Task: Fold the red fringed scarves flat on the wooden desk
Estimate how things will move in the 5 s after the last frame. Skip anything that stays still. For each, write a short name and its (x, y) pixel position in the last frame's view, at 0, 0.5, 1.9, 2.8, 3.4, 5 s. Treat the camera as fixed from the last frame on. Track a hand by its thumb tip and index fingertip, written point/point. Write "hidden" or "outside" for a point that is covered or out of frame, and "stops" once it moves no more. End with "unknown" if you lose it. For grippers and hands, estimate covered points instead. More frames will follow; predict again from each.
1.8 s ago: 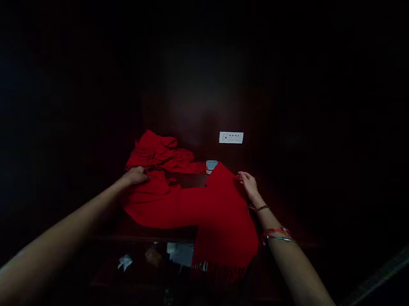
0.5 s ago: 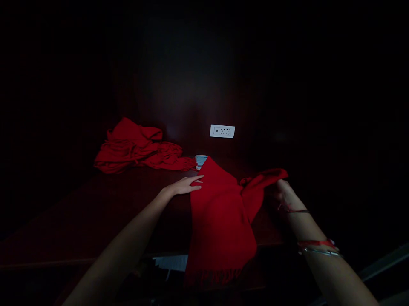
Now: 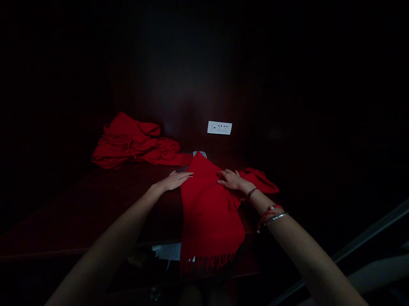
red fringed scarf: (212, 202) (207, 199) (201, 198) (202, 202) (198, 201) hidden
left hand: (189, 177)/(194, 174) (182, 178)/(184, 169) (185, 203)/(186, 197) (179, 206)/(189, 195) (189, 206)/(192, 184) unknown
right hand: (218, 182)/(217, 174) (234, 177)/(233, 178) (215, 211)/(208, 197) (212, 199)/(203, 194) (208, 207)/(195, 197) (207, 193)/(204, 184)

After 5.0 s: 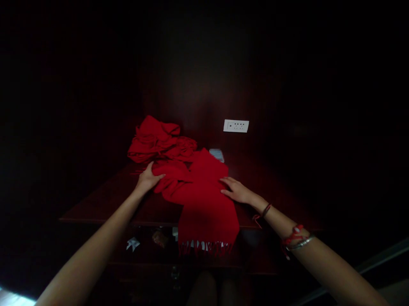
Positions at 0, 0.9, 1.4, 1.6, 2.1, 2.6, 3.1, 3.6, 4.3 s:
red fringed scarf: hidden (214, 192) (222, 187) (224, 186) (224, 194) (225, 196) (222, 195) (225, 197) (224, 198)
right hand: (222, 188)/(219, 179) (230, 165)/(235, 148) (261, 159)/(264, 150) (281, 153)/(285, 143) (242, 178)/(237, 175) (242, 207)/(233, 193) (234, 202)/(225, 195) (246, 201)/(230, 185) (231, 176)/(231, 175)

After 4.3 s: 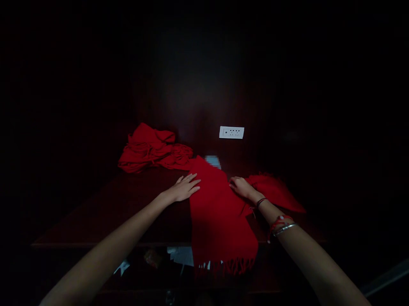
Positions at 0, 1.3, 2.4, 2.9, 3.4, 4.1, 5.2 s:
left hand: (200, 188)/(201, 181) (205, 196)/(209, 185) unknown

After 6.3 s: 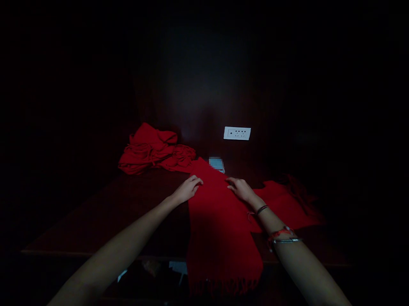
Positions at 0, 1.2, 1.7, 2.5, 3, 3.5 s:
left hand: (197, 187)/(204, 186) (210, 212)/(215, 194) (209, 207)/(213, 191) (193, 186)/(196, 186) (192, 187)/(190, 188) (192, 187)/(191, 188)
right hand: (228, 186)/(225, 180) (233, 193)/(235, 193) (234, 194)/(238, 194) (230, 199)/(236, 197) (228, 198)/(233, 196) (229, 200)/(233, 199)

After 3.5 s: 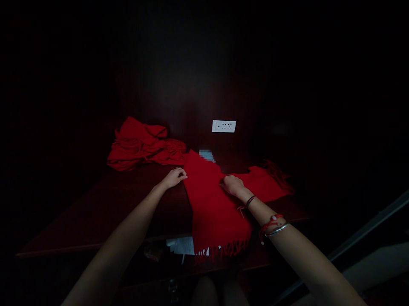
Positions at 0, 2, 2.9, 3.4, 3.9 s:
red fringed scarf: (219, 199) (188, 193) (178, 187) (175, 188) (172, 182)
left hand: (187, 177)/(185, 178) (111, 154)/(106, 144) (154, 192)/(152, 184) (196, 180)/(193, 174) (159, 183)/(159, 177)
right hand: (221, 184)/(224, 184) (219, 190)/(221, 180) (234, 160)/(232, 160) (241, 172)/(241, 164) (272, 163)/(271, 161)

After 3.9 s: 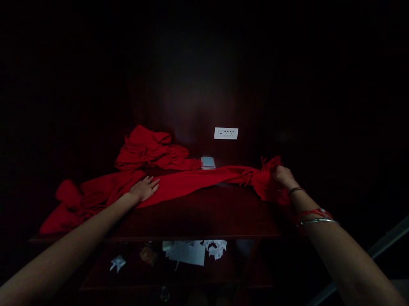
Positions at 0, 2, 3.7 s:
red fringed scarf: (171, 185) (159, 183) (168, 182)
left hand: (158, 185)/(159, 180) (190, 179)/(186, 174) (174, 169)/(175, 168)
right hand: (273, 172)/(272, 169) (266, 184)/(268, 182) (228, 176)/(222, 172)

